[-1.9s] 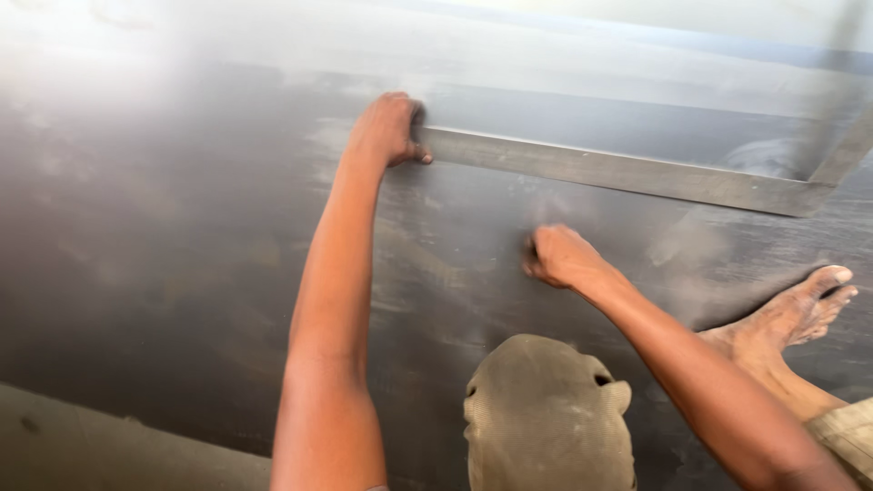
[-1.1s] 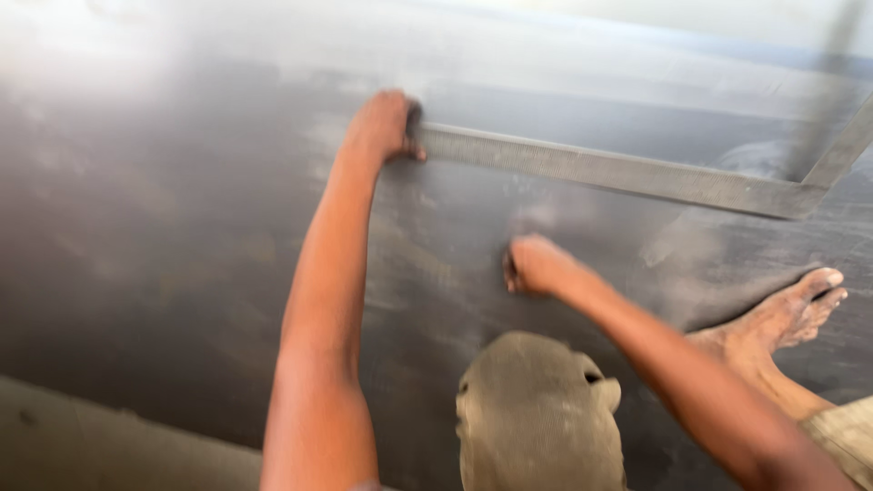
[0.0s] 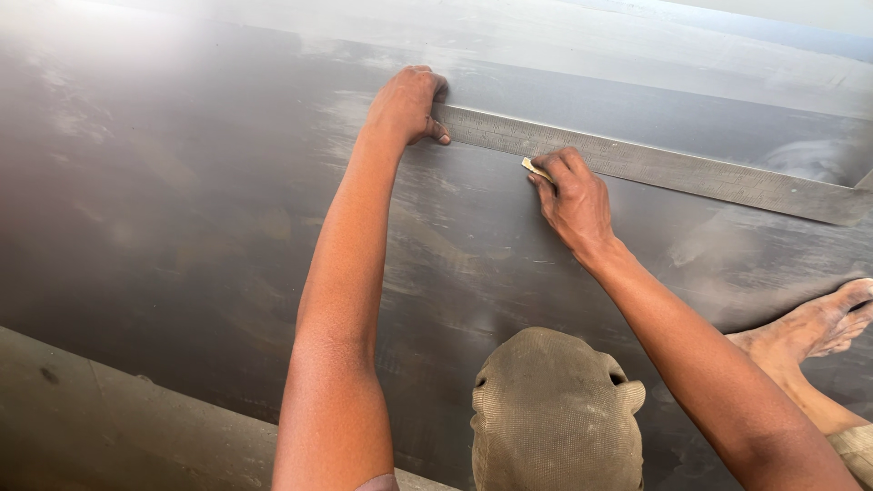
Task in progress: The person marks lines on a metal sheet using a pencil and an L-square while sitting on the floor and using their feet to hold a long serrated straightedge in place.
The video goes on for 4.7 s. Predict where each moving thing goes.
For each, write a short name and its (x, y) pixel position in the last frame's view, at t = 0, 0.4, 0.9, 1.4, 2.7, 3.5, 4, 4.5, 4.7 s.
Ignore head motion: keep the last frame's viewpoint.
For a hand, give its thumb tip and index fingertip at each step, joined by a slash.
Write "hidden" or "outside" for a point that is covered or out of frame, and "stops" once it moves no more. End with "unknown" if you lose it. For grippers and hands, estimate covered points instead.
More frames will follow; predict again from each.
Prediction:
short yellow pencil: (536, 169) (573, 186) (531, 169) (522, 161) (555, 191) (521, 168) (511, 157) (522, 170) (515, 162)
right hand: (532, 178)/(536, 166) (567, 192)/(572, 177) (526, 178)/(531, 165) (526, 167)/(531, 166) (549, 195)/(556, 185) (516, 177)/(523, 166) (517, 172)/(520, 173) (511, 174)/(520, 162) (514, 168)/(522, 165)

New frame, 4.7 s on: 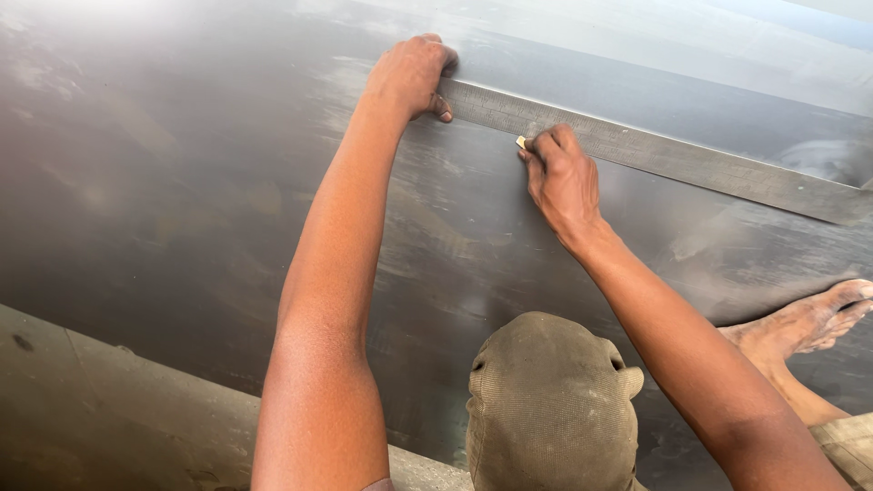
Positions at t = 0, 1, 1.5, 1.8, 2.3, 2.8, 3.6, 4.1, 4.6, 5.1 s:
short yellow pencil: (525, 145) (516, 141) (519, 110) (521, 90) (525, 148) hidden hidden (521, 160) (510, 139) (520, 162)
right hand: (524, 150)/(532, 148) (520, 145)/(524, 141) (505, 208)/(514, 205) (514, 106)/(523, 93) (518, 151)/(524, 142) (512, 174)/(515, 180) (517, 214)/(515, 215) (513, 166)/(521, 156) (509, 148)/(515, 140) (509, 177)/(509, 172)

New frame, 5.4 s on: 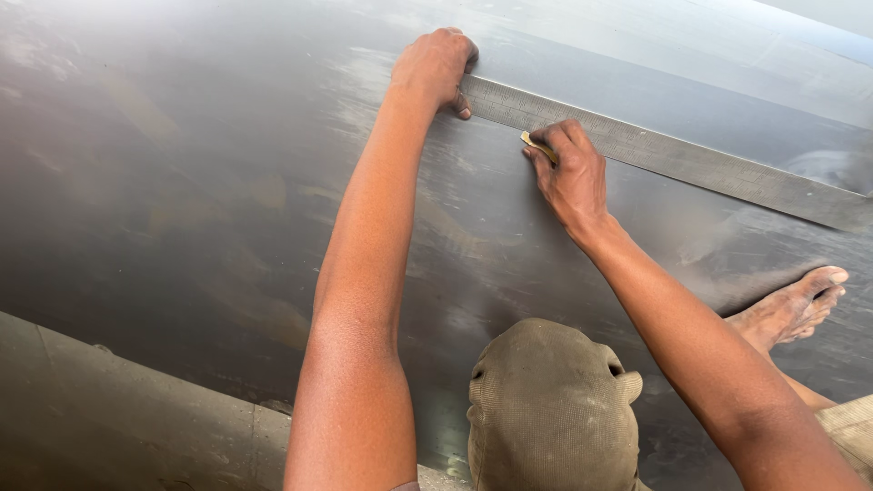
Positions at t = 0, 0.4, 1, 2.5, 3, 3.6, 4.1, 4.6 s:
short yellow pencil: (535, 143) (530, 143) (525, 142) hidden (545, 213) (534, 168) (532, 163) (504, 80)
right hand: (526, 150)/(533, 139) (523, 193)/(520, 193) (518, 150)/(525, 139) (509, 222)/(504, 222) (565, 226)/(560, 214) (533, 176)/(535, 165) (530, 172)/(532, 159) (504, 89)/(509, 74)

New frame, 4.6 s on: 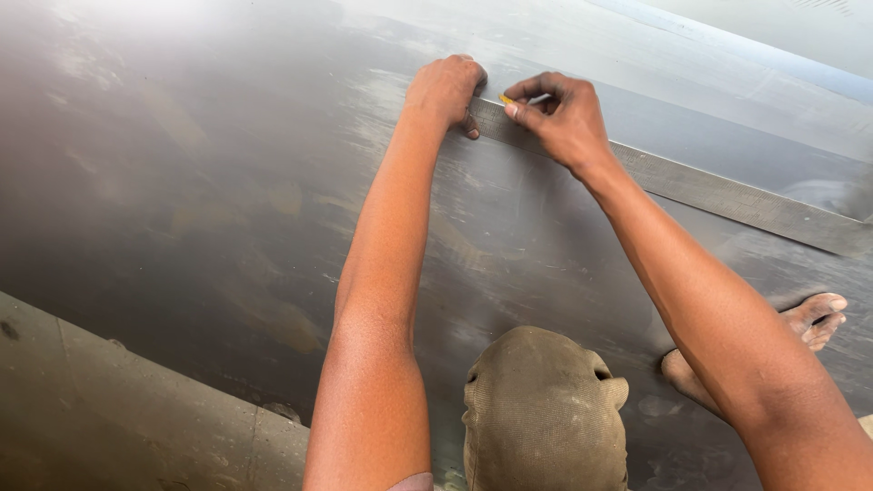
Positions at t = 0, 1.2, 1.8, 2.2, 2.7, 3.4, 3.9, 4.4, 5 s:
steel L-square: (679, 184) (679, 183) (671, 178) (667, 178) (669, 178) (663, 178) (663, 173) (672, 178) (677, 182)
short yellow pencil: (510, 102) (531, 94) (504, 148) (509, 154) (559, 129) (510, 153) (502, 143) (512, 156) hidden
right hand: (509, 111)/(515, 97) (530, 102)/(535, 90) (502, 158)/(507, 147) (504, 161)/(509, 150) (541, 128)/(549, 118) (503, 160)/(509, 149) (505, 157)/(511, 157) (502, 158)/(511, 147) (523, 190)/(513, 188)

